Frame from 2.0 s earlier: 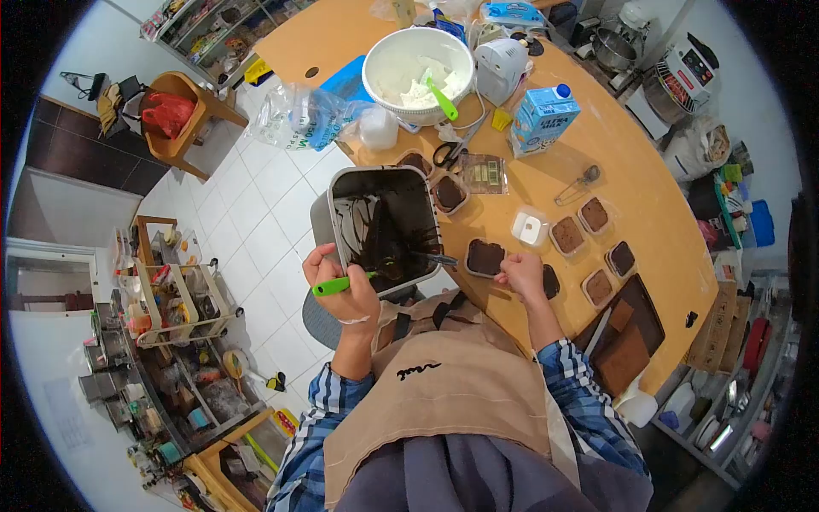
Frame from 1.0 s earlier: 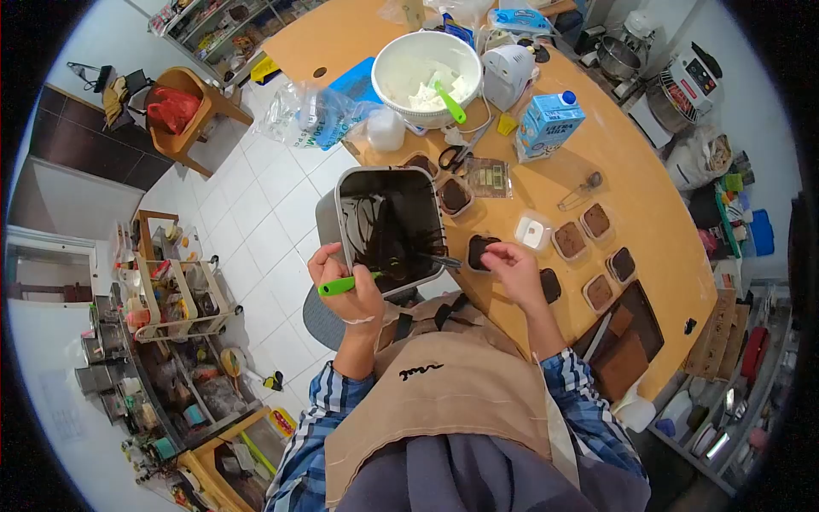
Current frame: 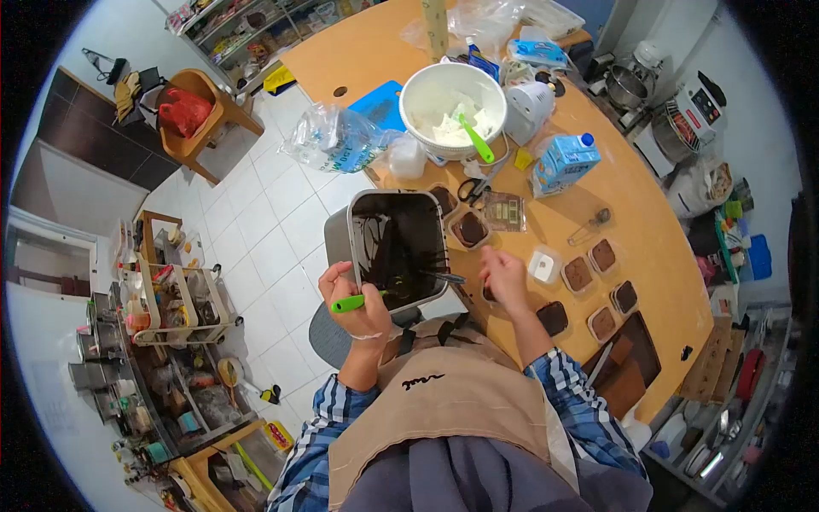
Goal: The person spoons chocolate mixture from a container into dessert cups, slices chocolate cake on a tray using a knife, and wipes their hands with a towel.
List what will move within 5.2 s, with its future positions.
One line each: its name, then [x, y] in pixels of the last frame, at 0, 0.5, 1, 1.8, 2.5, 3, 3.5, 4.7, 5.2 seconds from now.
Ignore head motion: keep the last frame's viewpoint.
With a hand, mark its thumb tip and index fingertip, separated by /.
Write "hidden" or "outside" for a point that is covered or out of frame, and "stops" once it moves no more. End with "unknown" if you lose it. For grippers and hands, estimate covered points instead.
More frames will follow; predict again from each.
square metal container of chocolate: [392, 251] [366, 245] [365, 251] stops
green-handled utensil: [357, 301] [333, 297] [334, 304] stops
metal spoon: [438, 275] [413, 263] [412, 265] stops
square chocolate dessert cup: [470, 229] [469, 230] [476, 232] [476, 234] [470, 227] [470, 224] [468, 223] [447, 246] [462, 243]
left hand: [361, 288]/[358, 298] [340, 286]/[336, 292] [338, 292]/[336, 294] [334, 293]/[332, 297] stops
right hand: [485, 250]/[481, 267] [487, 232]/[487, 235] [492, 231]/[496, 232] [494, 230]/[499, 231] [494, 228]/[492, 227] [495, 227]/[493, 226] [492, 228]/[491, 227] [470, 248]/[469, 251] [484, 244]/[483, 247]

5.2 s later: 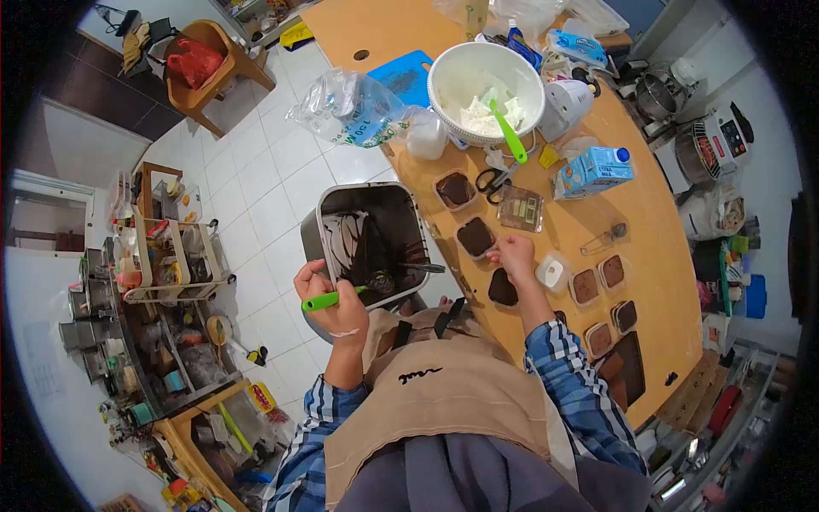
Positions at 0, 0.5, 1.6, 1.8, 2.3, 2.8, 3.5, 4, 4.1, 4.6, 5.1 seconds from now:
square metal container of chocolate: [371, 246] [383, 245] [407, 233] [408, 232] [406, 234] [404, 235] [423, 236] [398, 242] [395, 243] [391, 243] [386, 242]
green-handled utensil: [331, 297] [344, 297] [370, 282] [371, 280] [368, 281] [367, 282] [377, 282] [351, 293] [348, 295] stops
metal spoon: [418, 266] [429, 267] [485, 245] [513, 244] [522, 247] [523, 245] [459, 273] [447, 272] [444, 271] [441, 270] [438, 269]
left hand: [338, 286]/[335, 295] [348, 284]/[346, 288] [376, 271]/[371, 281] [377, 269]/[372, 280] [376, 271]/[370, 281] [373, 271]/[369, 278] [384, 270]/[379, 280] [359, 278]/[356, 288] [356, 280]/[352, 291] stops
right hand: [497, 241]/[496, 245] [454, 270]/[459, 276] [533, 251]/[527, 267] [554, 252]/[547, 268] [549, 260]/[543, 276] [560, 259]/[553, 273] [482, 273]/[479, 292] [499, 230]/[500, 226] [495, 229]/[496, 224] [491, 232]/[489, 235] [494, 225]/[492, 224]

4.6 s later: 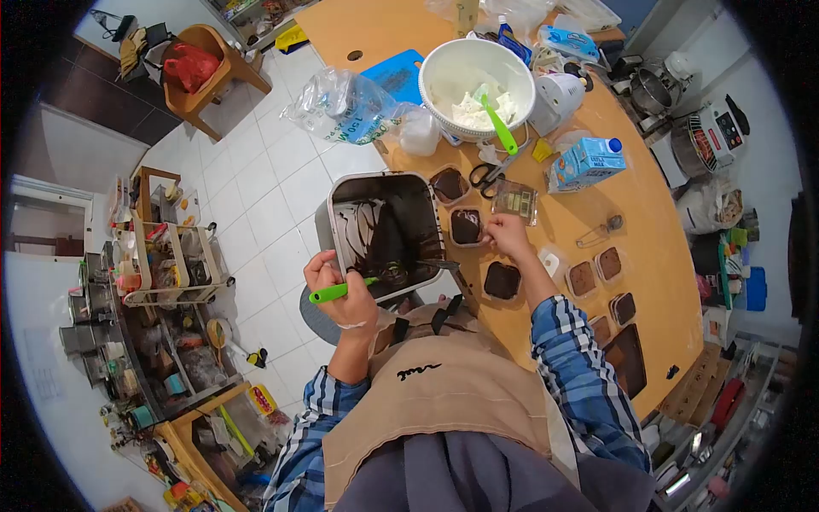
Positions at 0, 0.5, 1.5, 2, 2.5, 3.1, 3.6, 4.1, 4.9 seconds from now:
metal spoon: [434, 262] [431, 261] [430, 262] [429, 262] [428, 260] [427, 260] [422, 260] stops
square chocolate dessert cup: [466, 227] [470, 215] [468, 235] [472, 243] [483, 236] [503, 232] [492, 229] stops
square chocolate dessert cup: [449, 186] [449, 186] [449, 186] [449, 186] [449, 186] [449, 186] [449, 186] [445, 182] [466, 196]
right hand: [485, 226]/[484, 230] [488, 219]/[486, 218] [487, 235]/[489, 237] [490, 241]/[492, 246] [500, 233]/[501, 237] [521, 229]/[523, 229] [474, 192]/[474, 192] [469, 189]/[466, 192] [488, 197]/[485, 202]

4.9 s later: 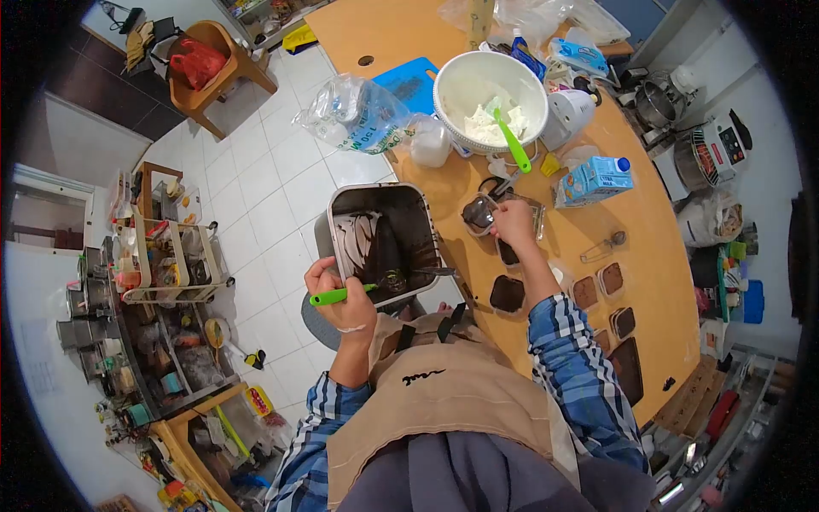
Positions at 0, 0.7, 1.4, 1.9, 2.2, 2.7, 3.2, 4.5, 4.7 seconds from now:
square chocolate dessert cup: [480, 214] [475, 197] [476, 197] [478, 198] [478, 199] [479, 203] [474, 215] [467, 216] [467, 216]
right hand: [497, 212]/[494, 217] [495, 201]/[495, 193] [498, 201]/[495, 191] [500, 202]/[499, 192] [499, 204]/[498, 195] [499, 205]/[497, 198] [495, 216]/[492, 218] [469, 238]/[472, 245] [446, 263]/[452, 268]

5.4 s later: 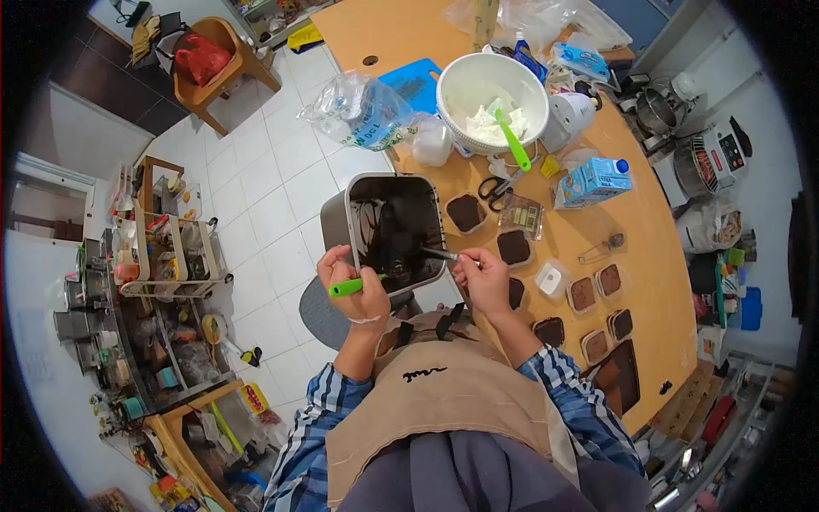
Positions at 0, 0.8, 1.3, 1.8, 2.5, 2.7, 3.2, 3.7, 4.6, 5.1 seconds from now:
square metal container of chocolate: [389, 234] [403, 208] [401, 210] [400, 212] [399, 212] [400, 212] [409, 213] [389, 227] [378, 234] [377, 234]
green-handled utensil: [356, 284] [368, 254] [364, 255] [364, 257] [364, 257] [365, 257] [371, 257] [347, 274] [339, 285] [337, 285]
metal spoon: [442, 253] [505, 221] [514, 223] [519, 225] [515, 215] [510, 216] [463, 238] [431, 254] [422, 259] [421, 258]
square chocolate dessert cup: [466, 214] [466, 214] [466, 214] [466, 214] [466, 214] [466, 214] [466, 214] [466, 214] [462, 212] [461, 197]
left hand: [360, 273]/[359, 275] [373, 242]/[370, 252] [371, 243]/[367, 254] [370, 246]/[367, 255] [369, 246]/[366, 255] [369, 245]/[366, 255] [378, 244]/[374, 254] [353, 263]/[351, 271] [346, 273]/[342, 282] [344, 272]/[342, 283]
right hand: [461, 257]/[458, 257] [536, 234]/[532, 233] [533, 239]/[531, 236] [538, 242]/[537, 239] [536, 232]/[533, 230] [540, 233]/[537, 230] [488, 247]/[486, 242] [501, 204]/[502, 200] [480, 210]/[480, 214] [480, 198]/[479, 202]

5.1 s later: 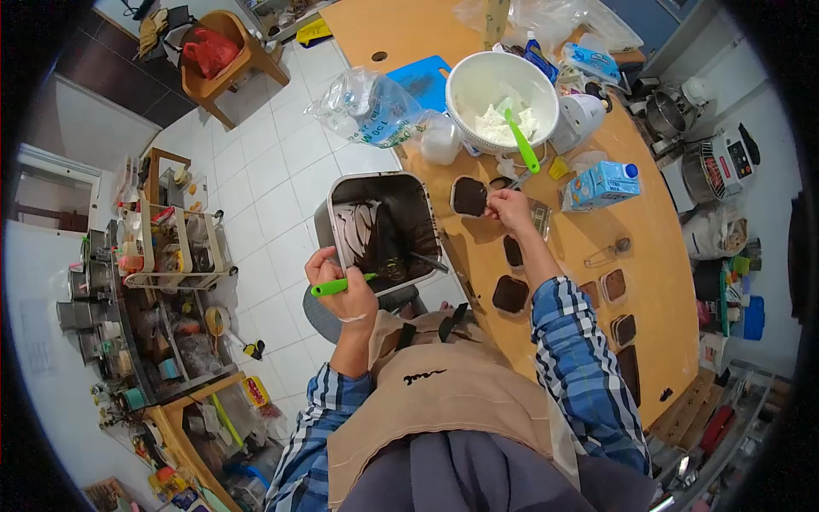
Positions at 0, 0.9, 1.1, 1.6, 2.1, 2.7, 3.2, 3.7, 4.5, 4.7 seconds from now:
square chocolate dessert cup: [468, 197] [470, 214] [469, 214] [468, 217] [470, 217] [479, 214] [488, 207] [488, 200] stops
right hand: [487, 198]/[487, 202] [490, 214]/[492, 216] [490, 213]/[492, 217] [489, 216]/[490, 218] [490, 215]/[492, 220] [495, 210]/[498, 211] [505, 203]/[509, 204] [507, 199]/[510, 196] stops

